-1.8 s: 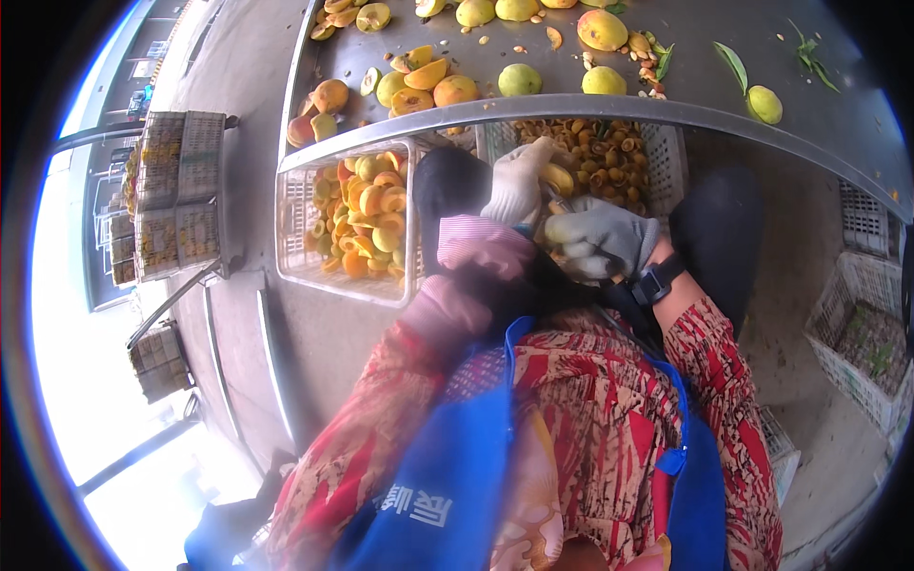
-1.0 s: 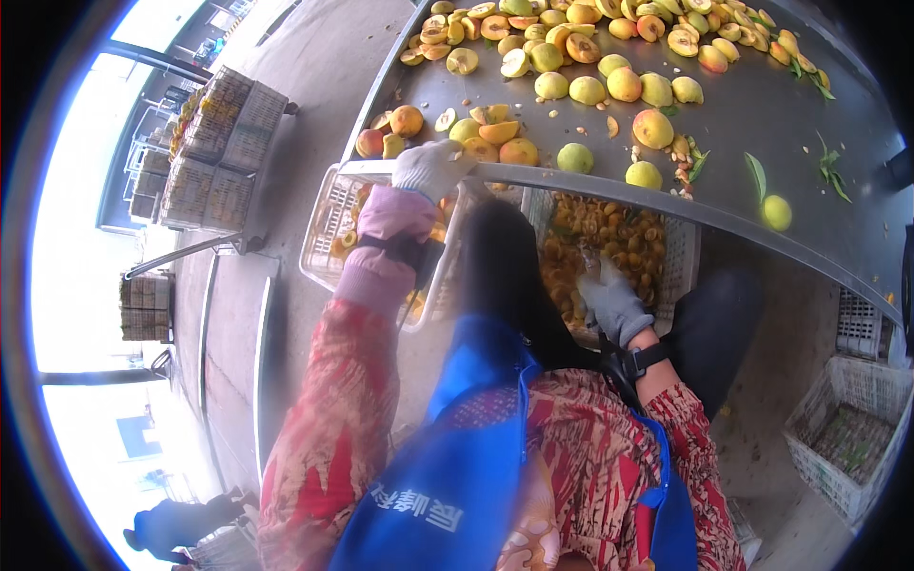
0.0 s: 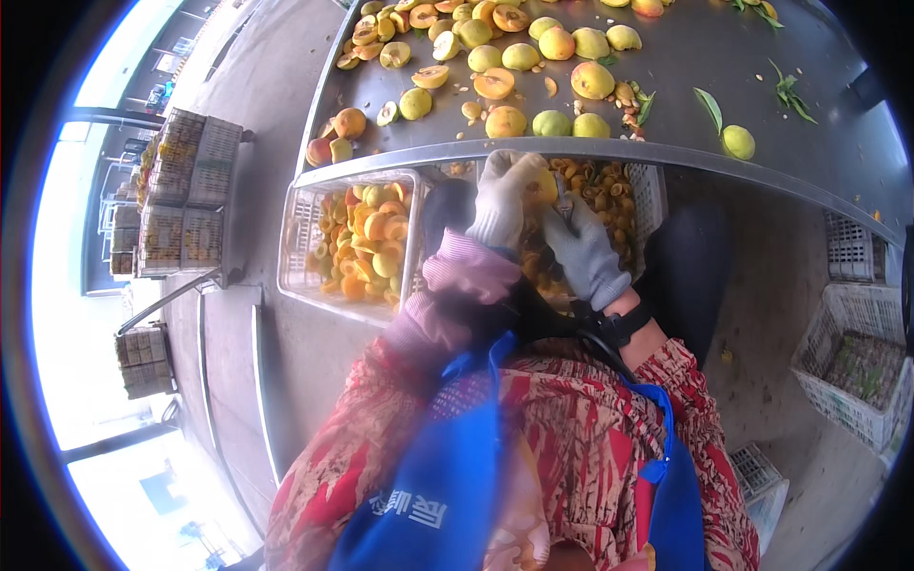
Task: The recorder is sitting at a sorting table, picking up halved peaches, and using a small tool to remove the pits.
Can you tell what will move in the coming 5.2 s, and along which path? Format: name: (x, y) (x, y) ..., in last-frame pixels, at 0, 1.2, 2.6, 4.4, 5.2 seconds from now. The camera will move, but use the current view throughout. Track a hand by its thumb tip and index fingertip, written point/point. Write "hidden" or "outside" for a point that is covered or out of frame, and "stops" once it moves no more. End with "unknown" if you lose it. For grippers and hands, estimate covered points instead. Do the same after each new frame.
small metal pitting tool: (563, 198) (539, 228) (543, 236) (556, 204) (544, 217)
yellow-orange peach half: (506, 124) (506, 124) (506, 124) (522, 198) (534, 198)
left hand: (525, 153)/(527, 154) (506, 164)/(534, 180) (459, 142)/(457, 142) (494, 169)/(523, 167) (510, 166)/(525, 169)
right hand: (543, 216)/(542, 209) (530, 239)/(533, 237) (548, 261)/(545, 259) (547, 225)/(556, 228) (529, 234)/(536, 230)

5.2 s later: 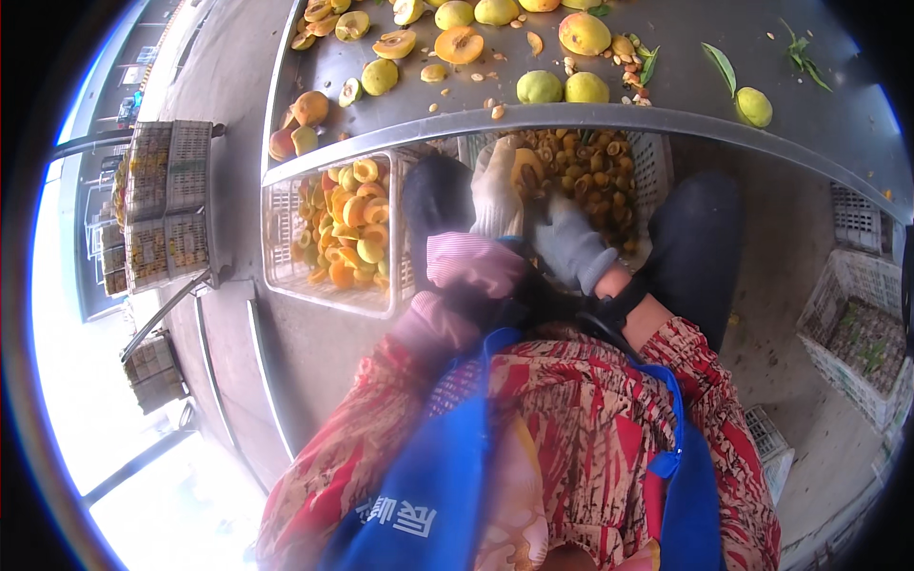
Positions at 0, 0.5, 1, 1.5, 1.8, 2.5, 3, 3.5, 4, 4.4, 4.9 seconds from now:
small metal pitting tool: (537, 188) (530, 197) (538, 213) (548, 215) (558, 222) (550, 175) (520, 183) (519, 170) (532, 177) (527, 177) (521, 181)
yellow-orange peach half: (526, 170) (524, 174) (530, 180) (547, 183) hidden hidden hidden hidden hidden hidden hidden
green peach half: (540, 87) (540, 87) (540, 87) (540, 87) (540, 87) (500, 44) (499, 168) (508, 161) (517, 164) (515, 169) (509, 171)
left hand: (495, 136)/(512, 137) (499, 137)/(518, 142) (520, 144)/(534, 151) (533, 140)/(558, 151) (419, 134)/(399, 131) (486, 23)/(507, 35) (455, 130)/(493, 137) (478, 133)/(504, 131) (493, 140)/(518, 138) (492, 147)/(517, 141) (473, 127)/(511, 137)
right hand: (522, 210)/(529, 202) (521, 208)/(530, 210) (531, 232)/(545, 240) (547, 233)/(560, 253) (553, 240)/(552, 228) (544, 201)/(541, 202) (509, 212)/(517, 196) (509, 200)/(519, 188) (528, 198)/(526, 195) (524, 200)/(526, 200) (518, 218)/(510, 198)

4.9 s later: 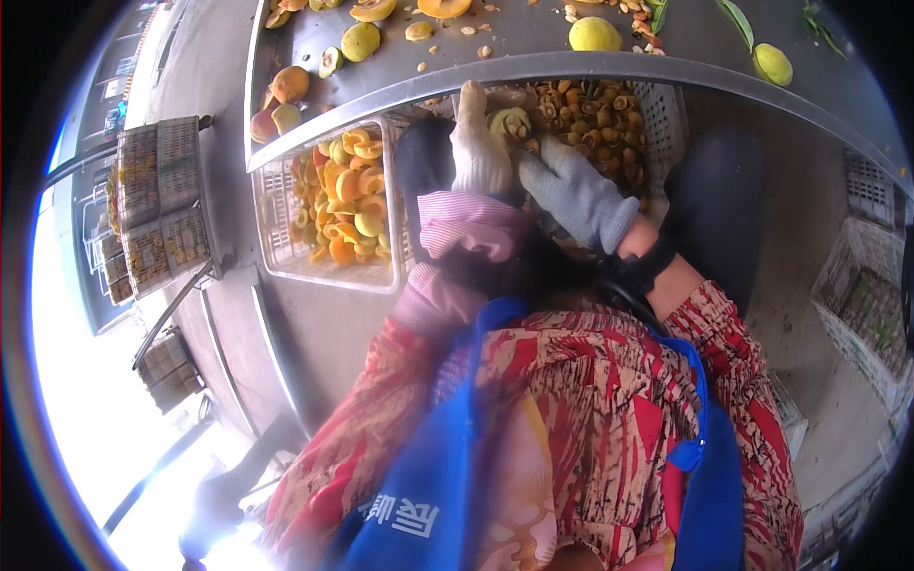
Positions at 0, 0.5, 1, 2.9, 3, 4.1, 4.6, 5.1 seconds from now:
small metal pitting tool: (524, 138) (536, 174) (542, 176) hidden hidden hidden hidden hidden
green peach half: (510, 127) (522, 158) (530, 159) hidden hidden hidden hidden hidden
large orange-fleshed peach half: (444, 4) (444, 4) (444, 4) (441, 0) (431, 4) (527, 126) hidden hidden
left hand: (467, 83)/(510, 92) (506, 96)/(532, 116) (512, 95)/(549, 136) (466, 5)/outside (463, 13)/outside (499, 81)/(525, 104) (524, 94)/(535, 97) (547, 104)/(554, 110)
right hand: (523, 179)/(513, 158) (527, 191)/(534, 182) (534, 196)/(541, 208) (542, 233)/(546, 231) (546, 214)/(548, 215) (527, 177)/(529, 172) (565, 187)/(562, 183) (563, 183)/(566, 195)

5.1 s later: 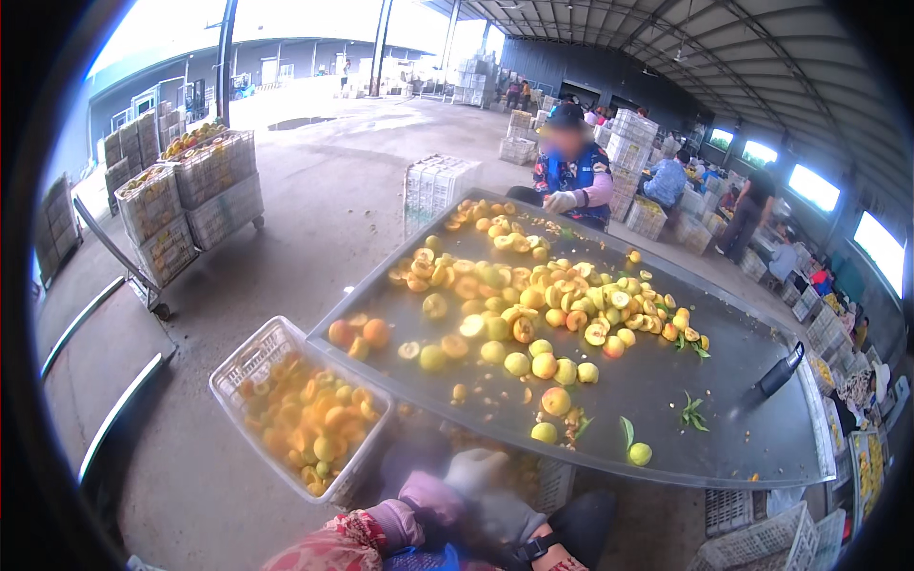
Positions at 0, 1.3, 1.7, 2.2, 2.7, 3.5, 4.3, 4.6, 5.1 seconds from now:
small metal pitting tool: hidden hidden hidden (528, 473) (500, 471) (484, 465) (483, 476) hidden hidden
yellow-orange cut peach half: (454, 345) (454, 345) (475, 398) (505, 470) (485, 448) (488, 453) (488, 458) stops
left hand: (500, 457)/(499, 462) (422, 363)/(411, 345) (474, 371)/(463, 352) (498, 467)/(505, 453) (475, 429)/(491, 435) (481, 433)/(491, 436) (482, 435)/(484, 440) stops
right hand: (475, 507)/(474, 514) (479, 516)/(475, 509) (469, 508)/(467, 501) (508, 480)/(507, 473) (493, 481)/(491, 483) (477, 472)/(475, 482) (473, 478)/(470, 484) (470, 478)/(463, 489) (468, 483)/(458, 489)

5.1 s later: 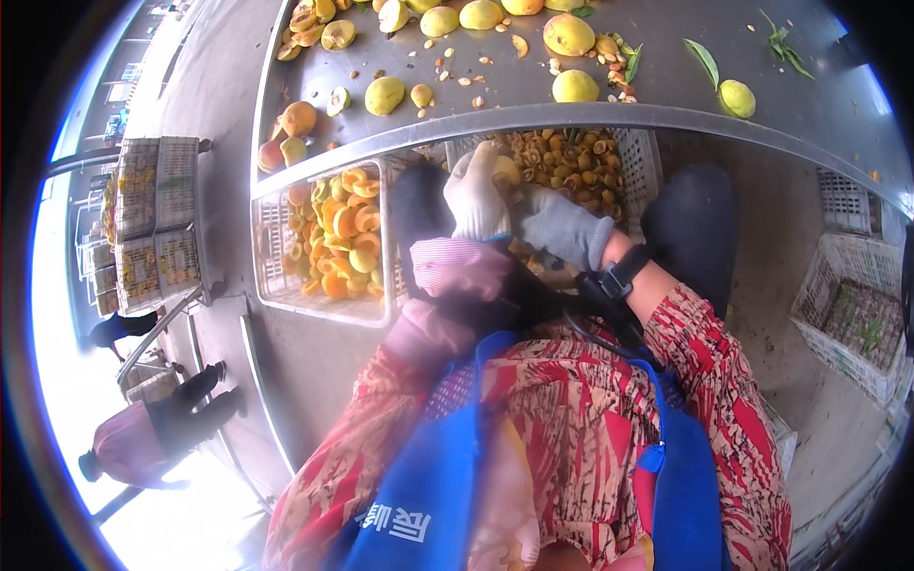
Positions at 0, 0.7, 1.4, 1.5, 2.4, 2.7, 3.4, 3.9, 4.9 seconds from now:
small metal pitting tool: hidden hidden hidden hidden (547, 220) (554, 212) hidden hidden (522, 181)
yellow-orange cut peach half: (504, 173) (506, 174) (515, 201) (515, 200) (544, 190) (476, 160) hidden hidden hidden
yellow-green peach half: (384, 96) (384, 96) (384, 96) (384, 96) (384, 96) (384, 96) (421, 110) (457, 126) (513, 170)
left hand: (482, 141)/(495, 146) (491, 144)/(500, 146) (512, 171)/(515, 172) (509, 170)/(512, 170) (529, 148)/(551, 160) (451, 118)/(465, 116) (388, 104)/(385, 90) (449, 130)/(450, 129) (482, 146)/(511, 145)
right hand: (503, 212)/(499, 224) (512, 223)/(507, 230) (521, 255)/(521, 258) (517, 256)/(520, 260) (545, 243)/(561, 260) (558, 230)/(548, 246) (535, 237)/(535, 226) (537, 234)/(536, 225) (518, 212)/(524, 207)

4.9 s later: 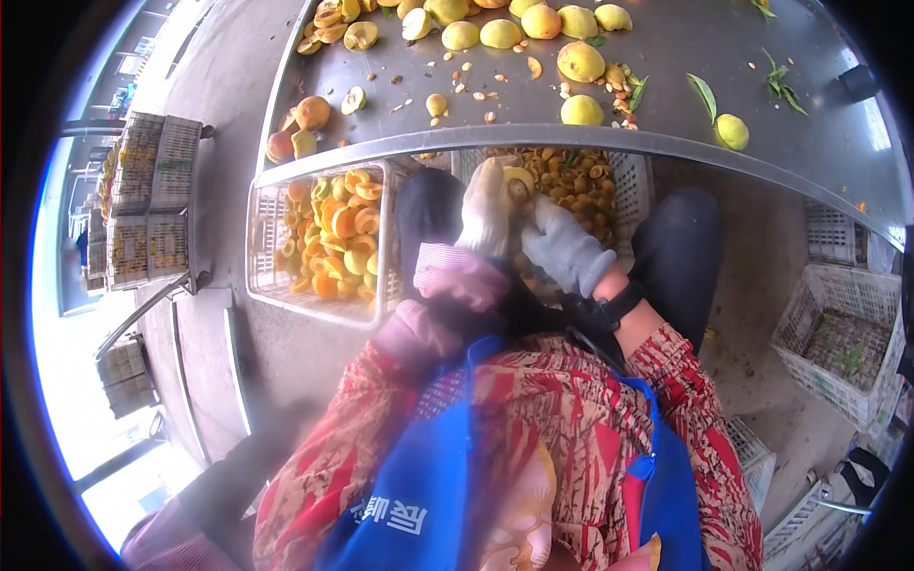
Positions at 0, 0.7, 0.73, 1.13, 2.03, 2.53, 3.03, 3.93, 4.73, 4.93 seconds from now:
small metal pitting tool: (523, 197) (537, 207) (537, 205) (528, 205) hidden hidden hidden hidden outside outside
left hand: (489, 160)/(516, 161) (498, 173)/(517, 168) (498, 173)/(516, 167) (500, 165)/(504, 162) (500, 158)/(502, 160) (544, 186)/(544, 186) (562, 229)/(558, 220) (381, 164)/(364, 157) (341, 22)/(317, 22) (341, 10)/(334, 4)
right hand: (517, 226)/(522, 222) (530, 227)/(532, 230) (528, 227)/(531, 230) (515, 222)/(517, 226) (510, 227)/(508, 235) (548, 265)/(544, 264) (563, 277)/(534, 282) (531, 268)/(537, 264) (670, 2)/(675, 8) outside

